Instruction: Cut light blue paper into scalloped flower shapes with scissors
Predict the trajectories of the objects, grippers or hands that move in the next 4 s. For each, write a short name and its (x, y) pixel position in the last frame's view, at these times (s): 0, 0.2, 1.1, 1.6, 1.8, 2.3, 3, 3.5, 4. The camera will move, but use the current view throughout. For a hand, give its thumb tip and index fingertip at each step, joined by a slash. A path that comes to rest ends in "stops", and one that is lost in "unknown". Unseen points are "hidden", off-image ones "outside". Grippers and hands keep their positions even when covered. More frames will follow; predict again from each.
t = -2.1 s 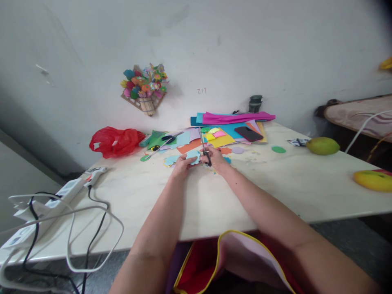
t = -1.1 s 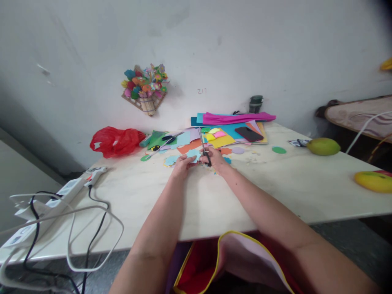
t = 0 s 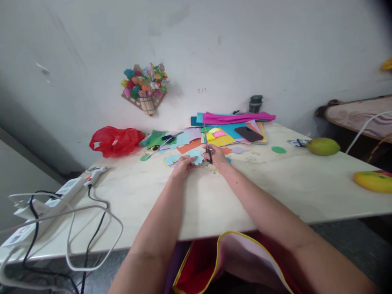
black-handled scissors: (208, 148) (207, 148) (207, 148) (205, 150) (205, 150) (203, 160) stops
right hand: (200, 154)/(204, 148) (200, 155)/(204, 149) (200, 155)/(204, 149) (199, 158)/(201, 152) (198, 157)/(202, 151) (197, 163)/(200, 163) (198, 166)/(200, 166) stops

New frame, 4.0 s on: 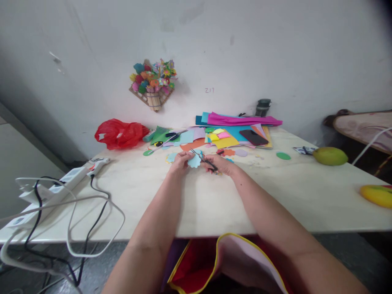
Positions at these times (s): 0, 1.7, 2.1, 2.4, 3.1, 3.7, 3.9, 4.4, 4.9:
black-handled scissors: (204, 160) hidden (208, 152) (209, 151) (208, 153) (204, 159) stops

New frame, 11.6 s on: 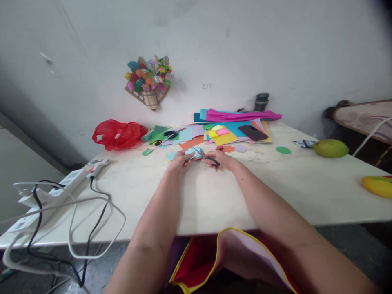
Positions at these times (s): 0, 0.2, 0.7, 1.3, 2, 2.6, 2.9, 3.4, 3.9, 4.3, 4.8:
black-handled scissors: (206, 157) (206, 157) (206, 157) (206, 158) (206, 158) (206, 158) (206, 158) (206, 158) (209, 153) (210, 149) (209, 148)
right hand: (201, 162)/(204, 162) (200, 162)/(205, 162) (200, 163)/(205, 163) (201, 165)/(203, 163) (201, 164)/(203, 163) (201, 164)/(203, 163) (201, 164)/(203, 163) (201, 165)/(203, 163) (203, 157)/(205, 156) (204, 155)/(206, 150) (202, 156)/(204, 149)

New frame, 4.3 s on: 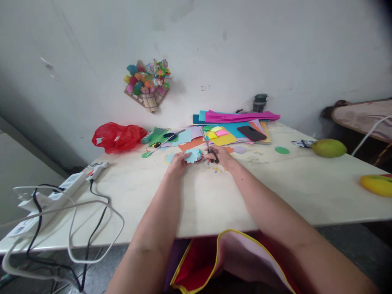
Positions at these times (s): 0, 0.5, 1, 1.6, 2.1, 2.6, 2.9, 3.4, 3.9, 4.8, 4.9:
left hand: (191, 153)/(190, 154) (194, 154)/(193, 157) (198, 158)/(195, 158) (194, 153)/(190, 155) (195, 155)/(190, 156) (197, 158)/(193, 159) (195, 155)/(191, 158) (191, 151)/(187, 154) (192, 151)/(187, 154) (198, 157)/(195, 157) (197, 157)/(195, 157)

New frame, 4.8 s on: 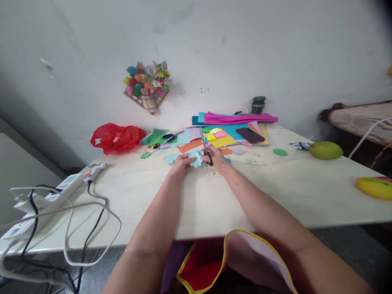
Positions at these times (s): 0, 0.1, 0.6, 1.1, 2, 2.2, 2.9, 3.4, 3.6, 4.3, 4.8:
left hand: (196, 159)/(193, 159) (196, 158)/(194, 159) (195, 156)/(193, 157) (184, 149)/(191, 155) (190, 152)/(190, 156) (190, 152)/(189, 155) (190, 152)/(191, 154) (187, 147)/(191, 155) (182, 145)/(193, 154) (200, 158)/(199, 156) (196, 155)/(195, 154)

